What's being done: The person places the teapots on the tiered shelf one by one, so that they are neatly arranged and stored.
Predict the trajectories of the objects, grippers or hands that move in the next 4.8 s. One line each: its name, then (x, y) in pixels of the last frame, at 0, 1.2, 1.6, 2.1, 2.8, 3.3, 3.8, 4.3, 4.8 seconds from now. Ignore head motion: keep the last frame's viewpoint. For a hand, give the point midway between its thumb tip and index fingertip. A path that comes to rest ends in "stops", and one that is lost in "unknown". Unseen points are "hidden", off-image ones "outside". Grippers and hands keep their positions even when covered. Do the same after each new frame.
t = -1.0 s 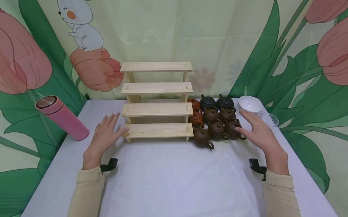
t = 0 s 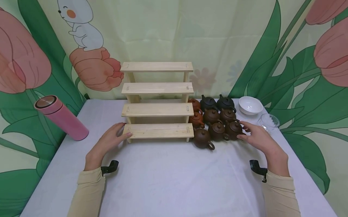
brown clay teapot: (233, 130) (234, 129) (235, 128) (236, 123) (231, 116) (221, 106) (203, 96) (187, 85) (173, 73)
right hand: (240, 130) (243, 137) (245, 135) (248, 130) (242, 122) (232, 111) (215, 102) (200, 90) (186, 79)

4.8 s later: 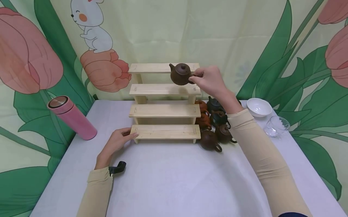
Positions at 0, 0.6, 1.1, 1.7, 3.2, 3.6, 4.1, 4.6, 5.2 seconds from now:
brown clay teapot: (181, 74) (169, 63) (158, 60) (155, 61) stops
right hand: (194, 80) (182, 69) (171, 64) (167, 64) (190, 81) (204, 94) (218, 111) (233, 126) (236, 139)

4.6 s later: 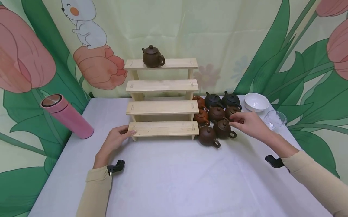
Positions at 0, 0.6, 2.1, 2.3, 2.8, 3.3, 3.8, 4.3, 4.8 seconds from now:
brown clay teapot: (222, 128) (222, 128) (224, 129) (226, 126) (227, 116) (224, 106) (219, 93) (208, 78) (198, 69)
right hand: (232, 122) (235, 135) (236, 135) (238, 133) (240, 123) (239, 111) (234, 97) (221, 83) (211, 73)

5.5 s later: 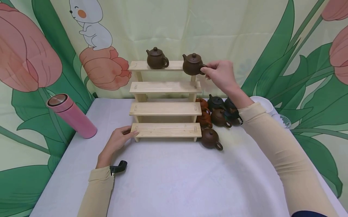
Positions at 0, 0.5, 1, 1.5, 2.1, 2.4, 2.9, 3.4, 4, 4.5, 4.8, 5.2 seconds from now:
brown clay teapot: (192, 64) (184, 62) (180, 58) (177, 58) stops
right hand: (204, 68) (195, 65) (190, 62) (186, 61) (188, 64) (191, 67) (195, 78) (202, 89) (215, 107) (220, 123) (220, 132) (220, 141)

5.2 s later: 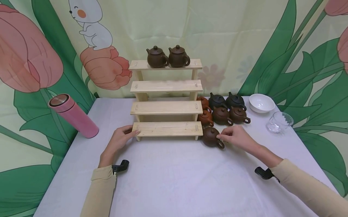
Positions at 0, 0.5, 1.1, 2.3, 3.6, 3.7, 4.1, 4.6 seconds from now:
round brown clay teapot: (211, 136) (211, 136) (211, 136) (212, 133) (215, 109) (211, 107) (200, 103) (187, 100)
right hand: (221, 139) (221, 147) (222, 149) (224, 144) (228, 119) (225, 117) (214, 112) (200, 108)

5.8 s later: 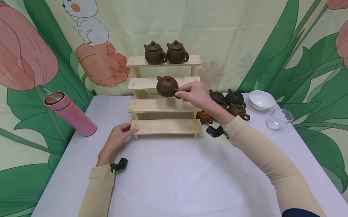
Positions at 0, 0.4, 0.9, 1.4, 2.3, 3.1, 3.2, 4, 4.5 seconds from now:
round brown clay teapot: (167, 86) (161, 85) (159, 80) stops
right hand: (178, 96) (172, 93) (169, 88) (167, 84) (175, 87) (197, 96) (199, 97) (212, 112) (215, 117)

